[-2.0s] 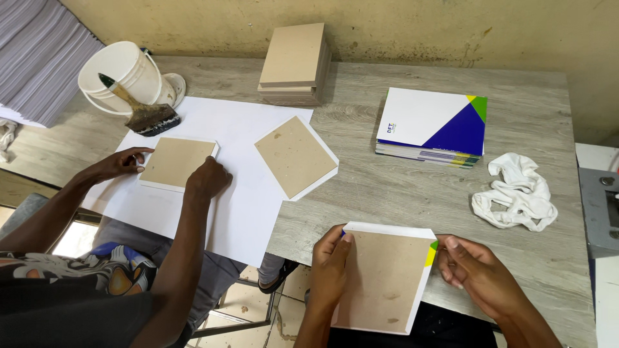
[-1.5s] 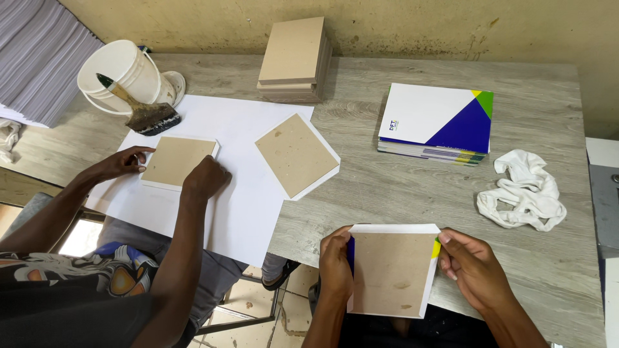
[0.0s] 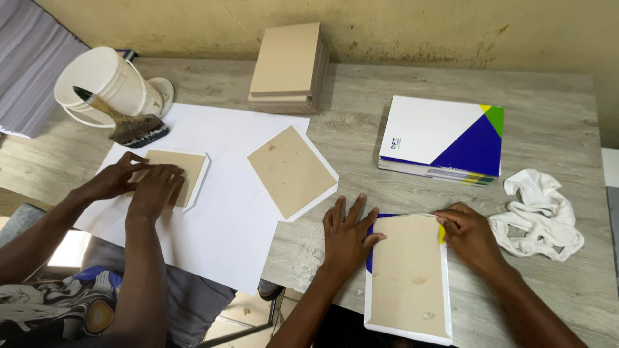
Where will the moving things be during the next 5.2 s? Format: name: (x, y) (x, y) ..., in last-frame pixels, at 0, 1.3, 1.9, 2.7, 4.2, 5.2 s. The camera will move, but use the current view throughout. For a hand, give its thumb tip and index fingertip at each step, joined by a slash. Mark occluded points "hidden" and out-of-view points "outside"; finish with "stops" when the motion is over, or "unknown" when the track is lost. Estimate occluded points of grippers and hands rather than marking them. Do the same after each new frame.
cardboard cover board with white, blue and green paper edges: (408, 276) (365, 287) (364, 286) (364, 286) outside outside
white cloth rag: (537, 217) (452, 202) (437, 200) (463, 220) (536, 272) (536, 272)
left hand: (385, 235)/(376, 211) (387, 270)/(400, 259) (377, 264)/(386, 258) (384, 259)/(376, 227) (375, 301)/(386, 313) (404, 311)/(397, 324)
right hand: (441, 220)/(432, 213) (396, 234)/(392, 228) (376, 231)/(378, 219) (395, 249)/(408, 250) (387, 305)/(391, 314) (403, 318)/(405, 325)

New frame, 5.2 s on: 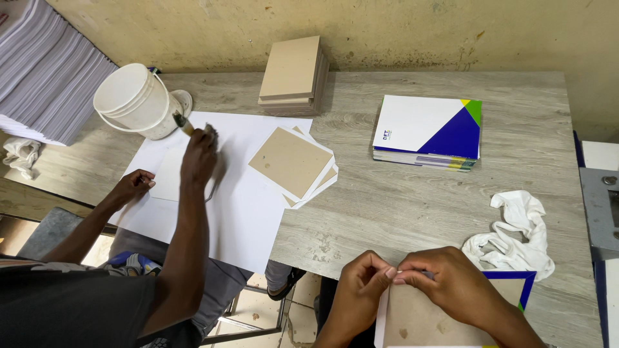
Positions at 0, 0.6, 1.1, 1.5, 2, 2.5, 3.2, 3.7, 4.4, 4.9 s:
cardboard cover board with white, blue and green paper edges: (447, 314) (432, 318) (396, 303) (409, 327) (407, 336) (396, 324) (407, 324) (403, 265) (409, 287) (376, 283)
left hand: (394, 268)/(388, 280) (378, 275)/(394, 248) (357, 291)/(372, 284) (396, 309)/(401, 304) (402, 312)/(411, 313) (368, 281)/(368, 299) (373, 287)/(372, 303) (379, 213)/(380, 202) (404, 220)/(401, 199) (391, 242)/(402, 231)
right hand: (394, 276)/(397, 284) (420, 275)/(417, 289) (452, 263)/(427, 275) (390, 309)/(384, 310) (402, 304)/(407, 306) (419, 289)/(407, 261) (444, 302)/(431, 299) (436, 212)/(431, 209) (411, 230)/(419, 213) (461, 255)/(468, 239)

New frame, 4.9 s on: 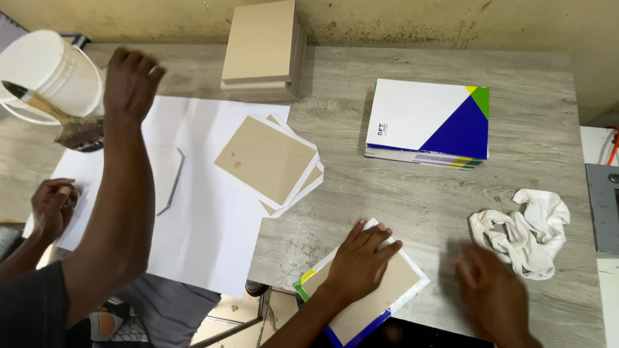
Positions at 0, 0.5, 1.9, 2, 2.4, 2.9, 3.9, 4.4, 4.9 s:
cardboard cover board with white, blue and green paper edges: (363, 284) (359, 289) (359, 282) (362, 283) (364, 280) (374, 237) (444, 113) stops
white cloth rag: (524, 233) (450, 223) (479, 251) (503, 261) (513, 274) stops
cardboard cover board with white paper flaps: (310, 180) (310, 180) (310, 180) (310, 180) (310, 180) (310, 180) (310, 180) (310, 180) (303, 157)
cardboard cover board with white paper flaps: (266, 159) (266, 159) (266, 159) (266, 159) (266, 159) (266, 159) (266, 159) (266, 159) (262, 135)
left hand: (386, 257)/(398, 244) (358, 257)/(378, 250) (358, 253)/(371, 251) (348, 254)/(364, 241) (316, 301)/(320, 307) (348, 272)/(365, 268) (225, 232)/(234, 218) (214, 229)/(227, 215) (274, 168)/(261, 151)
right hand: (459, 265)/(465, 246) (391, 244)/(387, 242) (401, 265)/(412, 272) (423, 285)/(426, 286) (455, 261)/(455, 249) (417, 264)/(411, 251) (533, 113)/(547, 107) (338, 207)/(334, 206) (374, 231)/(365, 233)

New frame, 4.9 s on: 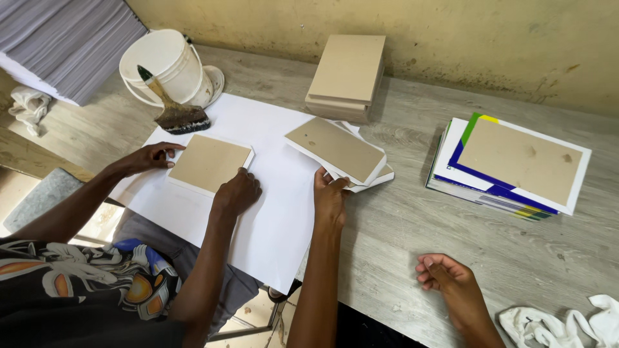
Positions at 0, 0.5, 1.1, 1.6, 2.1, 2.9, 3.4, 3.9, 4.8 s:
white cloth rag: (561, 328) (561, 328) (561, 328) (561, 328) (561, 328) (572, 304) (583, 327) (594, 334) (552, 291)
cardboard cover board with white paper flaps: (372, 177) (335, 239) (438, 340) (451, 325) (454, 319) (452, 323) (451, 325) (453, 321) (451, 318)
cardboard cover board with white paper flaps: (335, 150) (355, 168) stops
left hand: (346, 181)/(335, 164) (295, 259)/(305, 231) (382, 297)/(412, 299) (424, 284)/(430, 271) (477, 304)/(461, 263) (477, 317)/(478, 298) (481, 310)/(476, 282) (475, 311)/(453, 267) (454, 295)/(435, 278)
right hand: (428, 261)/(417, 261) (472, 307)/(462, 303) outside/(462, 296) (481, 316)/(490, 295) (483, 314)/(504, 294) (507, 304)/(503, 306) (503, 298)/(505, 311) (516, 306)/(516, 314) (490, 289)/(499, 295)

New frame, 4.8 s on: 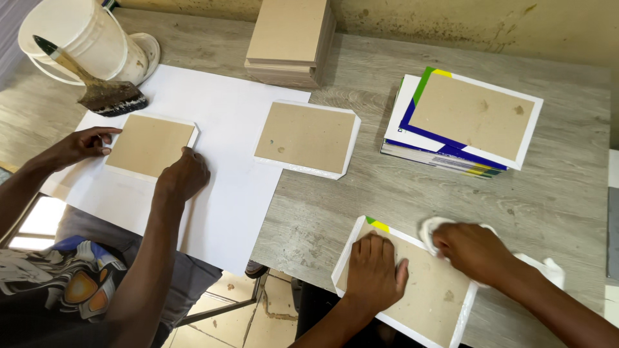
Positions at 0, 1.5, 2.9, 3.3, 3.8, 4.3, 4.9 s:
white cloth rag: (498, 249) (571, 262) (481, 226) (495, 246) (462, 218) (427, 193) (560, 258)
cardboard cover board with white paper flaps: (406, 283) (412, 288) (403, 277) (401, 283) (398, 272) (402, 278) (402, 281)
left hand: (407, 262)/(388, 247) (373, 252)/(375, 245) (420, 277)/(426, 252) (428, 277)/(425, 244) (422, 269)/(405, 235) (403, 254)/(395, 250) (380, 301)/(385, 309)
right hand: (444, 251)/(452, 256) (440, 282)/(438, 258) (441, 260)/(448, 267) (468, 284)/(475, 290) (421, 238)/(421, 245) (389, 221)/(391, 224) (509, 263)/(514, 235)

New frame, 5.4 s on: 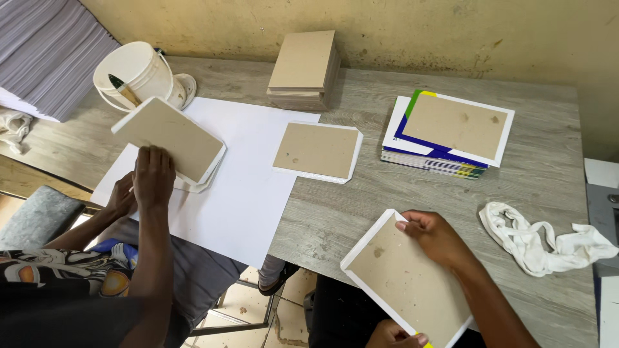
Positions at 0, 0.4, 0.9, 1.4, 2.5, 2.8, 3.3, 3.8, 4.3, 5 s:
cardboard cover board with white paper flaps: (411, 282) (442, 317) (452, 325) (458, 326) (417, 292) (421, 317) (409, 335) (386, 324) (399, 288) (411, 260)
right hand: (398, 224)/(401, 236) (404, 267)/(416, 288) (409, 273)/(414, 291) (414, 276)/(415, 293) (494, 244)/(460, 231) (405, 286)/(397, 274) (428, 293)/(430, 298) (412, 289)/(401, 266) (455, 261)/(444, 277) (455, 218)/(448, 208)

